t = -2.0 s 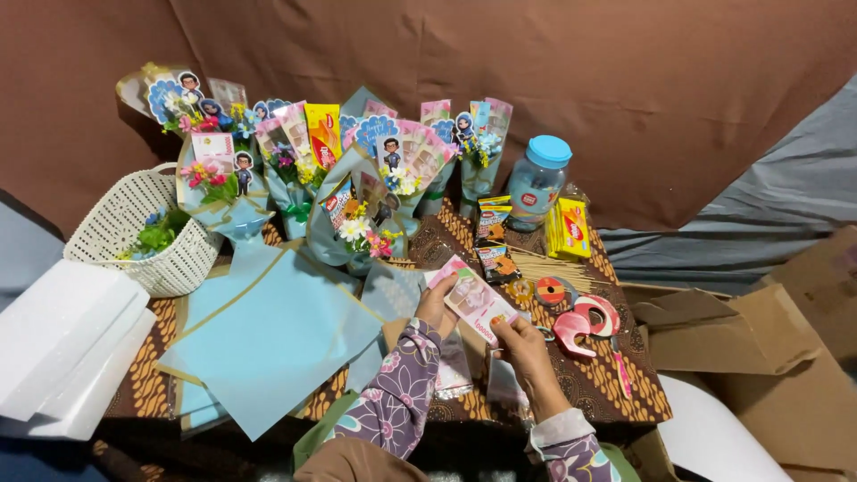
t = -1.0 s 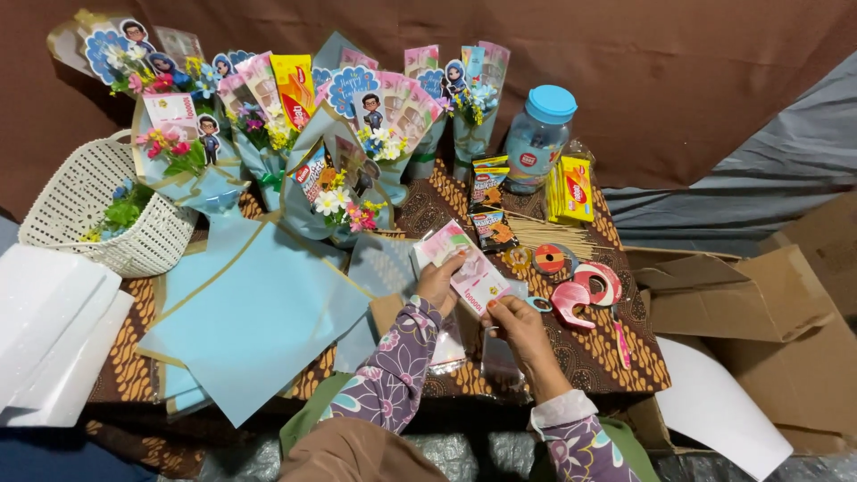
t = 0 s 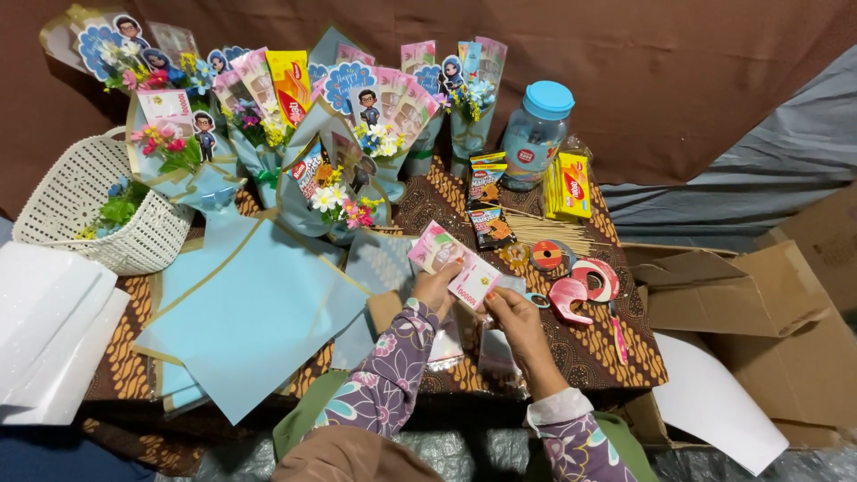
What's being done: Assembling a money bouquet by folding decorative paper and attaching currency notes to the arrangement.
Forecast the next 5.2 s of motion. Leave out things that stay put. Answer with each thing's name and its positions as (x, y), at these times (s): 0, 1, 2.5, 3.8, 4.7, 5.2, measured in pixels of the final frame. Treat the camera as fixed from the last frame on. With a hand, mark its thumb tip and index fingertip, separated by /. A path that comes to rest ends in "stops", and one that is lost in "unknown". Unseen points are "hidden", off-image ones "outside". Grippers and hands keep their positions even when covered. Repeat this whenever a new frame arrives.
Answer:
pink banknote in clear sleeve: (455, 265) (515, 249) (548, 270) stops
empty clear plastic sleeve: (498, 348) (498, 348) (498, 348) (526, 322) stops
left hand: (459, 265)/(452, 259) (463, 254)/(456, 247) (510, 346)/(509, 342) (517, 351)/(513, 349) (514, 343)/(516, 336) (520, 333)/(515, 331)
right hand: (491, 294)/(486, 290) (552, 276)/(554, 268) (546, 360)/(540, 352) (542, 364)/(548, 361) (534, 371)/(530, 366) (520, 357)/(525, 349)

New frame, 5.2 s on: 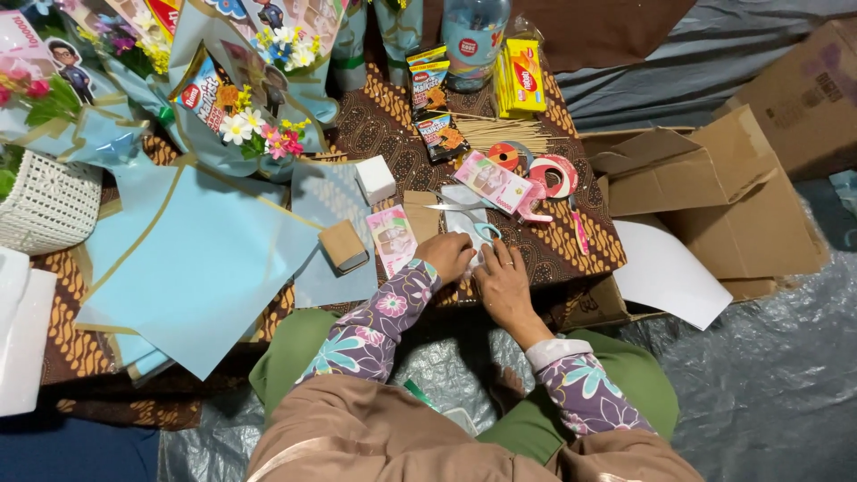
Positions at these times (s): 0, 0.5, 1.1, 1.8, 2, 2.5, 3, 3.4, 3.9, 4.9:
empty clear plastic sleeve: (466, 238) (465, 237) (465, 238) (466, 238) (465, 238) (466, 239) (463, 237) (466, 239) (475, 258) (460, 220)
left hand: (469, 252)/(465, 251) (459, 293)/(464, 259) (467, 282)/(463, 261) (470, 270)/(465, 265) (468, 270)/(462, 266) (469, 264)/(462, 266) (467, 270)/(463, 264) (466, 281)/(470, 255) (465, 279)/(471, 252) (429, 191)/(436, 187)
right hand: (472, 277)/(477, 267) (470, 282)/(470, 275) (471, 281)/(479, 274) (486, 288)/(481, 274) (481, 280)/(486, 267) (486, 266)/(487, 267) (480, 265)/(482, 266) (485, 265)/(489, 267) (487, 278)/(497, 274) (471, 246)/(468, 247)

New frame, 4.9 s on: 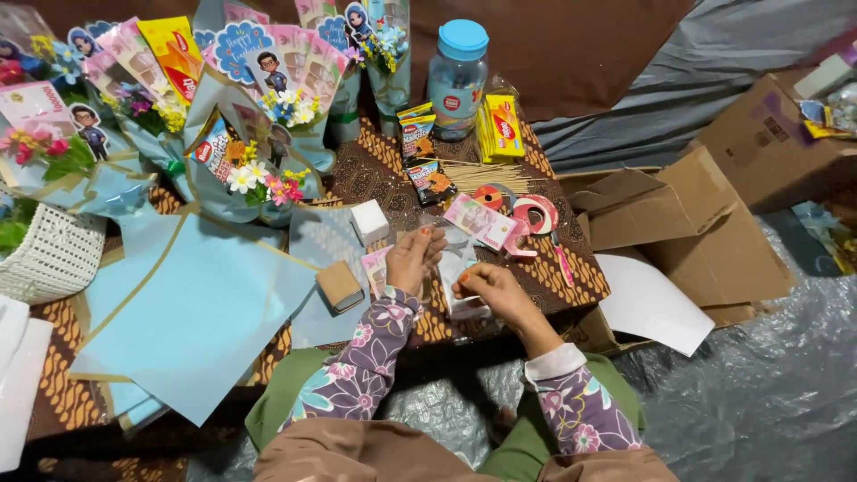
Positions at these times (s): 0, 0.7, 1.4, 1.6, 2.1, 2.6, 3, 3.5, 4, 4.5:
pink banknote in clear sleeve: (479, 221) (473, 225) (442, 208) (431, 203) (422, 235) stops
pink banknote in clear sleeve: (379, 270) (379, 270) (379, 270) (379, 270) (379, 270) (377, 289) (419, 282) stops
empty clear plastic sleeve: (451, 257) (362, 226) (316, 229) (316, 230) (309, 230) (309, 230) (326, 234) (412, 274) (420, 279) (412, 275)
left hand: (422, 231)/(428, 228) (361, 212)/(364, 213) (285, 206)/(290, 211) (285, 210)/(287, 214) (286, 211)/(290, 217) (312, 211)/(313, 216) (317, 213)/(320, 215) (401, 259)/(393, 259) (400, 259)/(393, 260) (394, 250)/(388, 250)
right hand: (463, 280)/(460, 281) (516, 240)/(516, 245) (461, 221)/(471, 213) (458, 238)/(466, 231) (409, 321)/(407, 311) (407, 317)/(408, 313) (462, 287)/(457, 281) (462, 285)/(465, 273) (451, 280)/(456, 295) (453, 277)/(466, 278)

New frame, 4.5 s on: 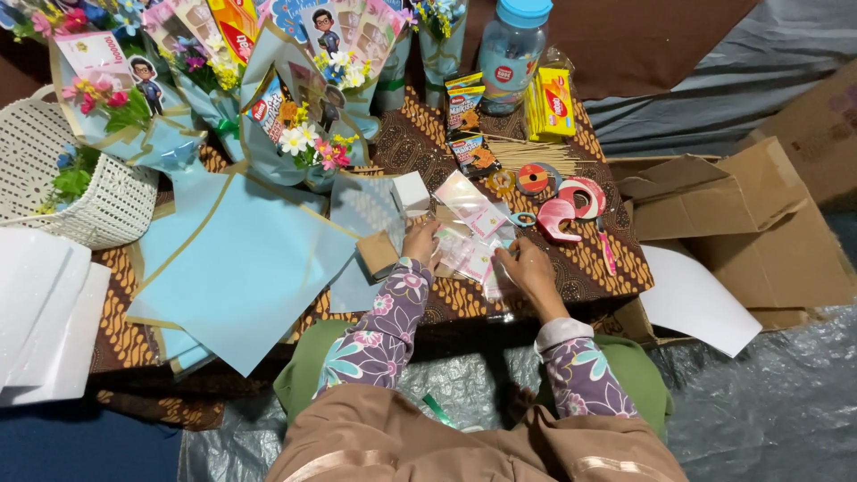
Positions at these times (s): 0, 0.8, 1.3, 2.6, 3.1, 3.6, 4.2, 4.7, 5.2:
pink banknote in clear sleeve: (466, 254) (459, 256) (459, 223) (479, 244) (481, 242) (541, 226) (543, 239) (507, 214) (490, 221)
empty clear plastic sleeve: (455, 248) (452, 250) (443, 244) (397, 202) (409, 199) (406, 202) (413, 201) (452, 226) (438, 208)
left hand: (440, 220)/(432, 220) (452, 237)/(446, 239) (451, 227)/(440, 227) (408, 198)/(408, 204) (402, 184)/(402, 193) (407, 183)/(406, 193) (413, 183)/(410, 192) stops
right hand: (498, 253)/(511, 255) (490, 263)/(496, 266) (472, 266)/(469, 257) (502, 264)/(504, 270) (516, 266)/(515, 268) (570, 246)/(560, 233) (571, 247)/(576, 228) (544, 237)/(545, 227) (531, 241)/(529, 235)

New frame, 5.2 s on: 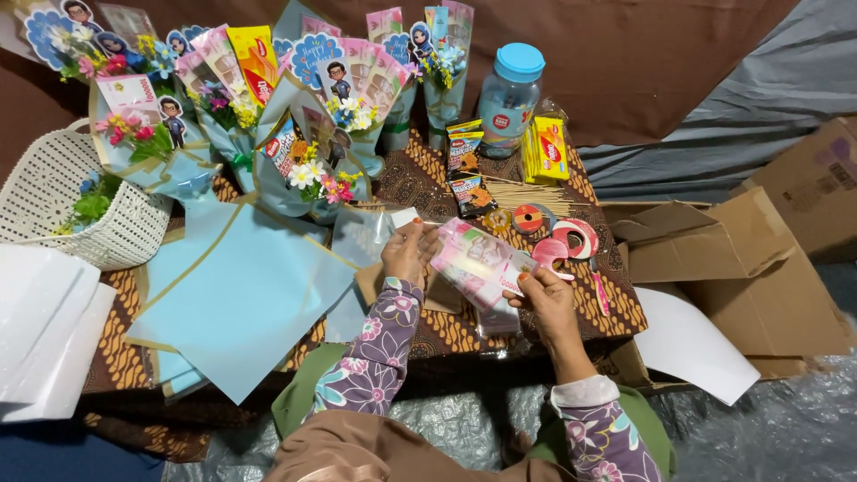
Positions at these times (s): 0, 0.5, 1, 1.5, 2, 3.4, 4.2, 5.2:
pink banknote in clear sleeve: (485, 257) (485, 261) (485, 258) (479, 260) (460, 265) (445, 259) (450, 246) (470, 237)
empty clear plastic sleeve: (435, 244) (421, 217) (418, 219) (422, 225) (422, 237) (429, 225) (439, 236) hidden
left hand: (416, 220)/(415, 226) (432, 223)/(430, 228) (440, 231)/(437, 235) (450, 232)/(442, 240) (460, 253)/(446, 252) (462, 258)/(455, 257) (482, 274)/(474, 278) (388, 229)/(382, 231)
right hand: (523, 277)/(521, 271) (523, 275)/(521, 271) (522, 276)/(526, 272) (511, 281)/(515, 278) (492, 293)/(497, 292) (475, 292)/(473, 292) (479, 287)/(480, 292) (492, 258)/(517, 244)

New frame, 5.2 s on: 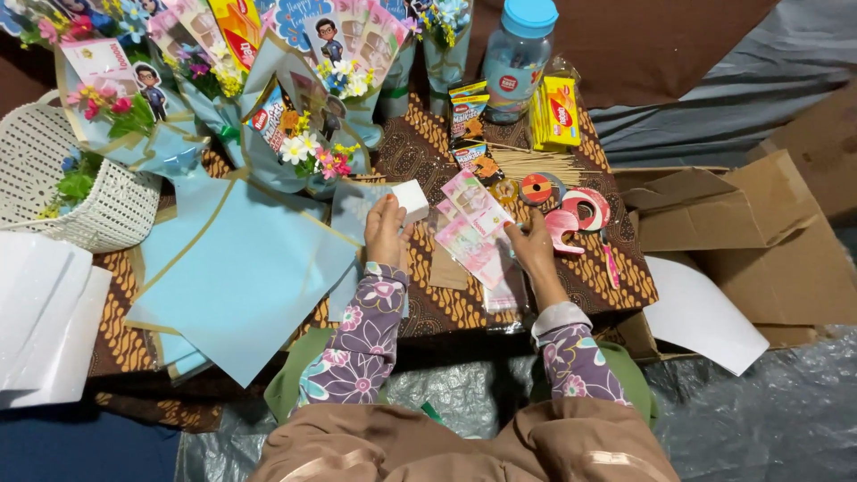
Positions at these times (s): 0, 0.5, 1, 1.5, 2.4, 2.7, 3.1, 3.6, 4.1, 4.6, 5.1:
left hand: (393, 195)/(386, 196) (452, 277)/(450, 267) (475, 293)/(466, 276) (500, 303)/(494, 301) (492, 295)/(489, 294) (497, 286)/(495, 281) (499, 285)/(498, 281) (483, 295)/(491, 279) (489, 305)/(488, 286) (493, 288)/(494, 282) (494, 284)/(491, 277)
right hand: (501, 226)/(528, 210) (496, 268)/(517, 280) (495, 266)/(503, 275) (530, 262)/(528, 261) (528, 313)/(526, 309) (517, 309)/(512, 300) (504, 305)/(508, 286) (504, 299)/(514, 296) (514, 303)/(519, 300) (506, 307)/(508, 287) (506, 293)/(514, 291)

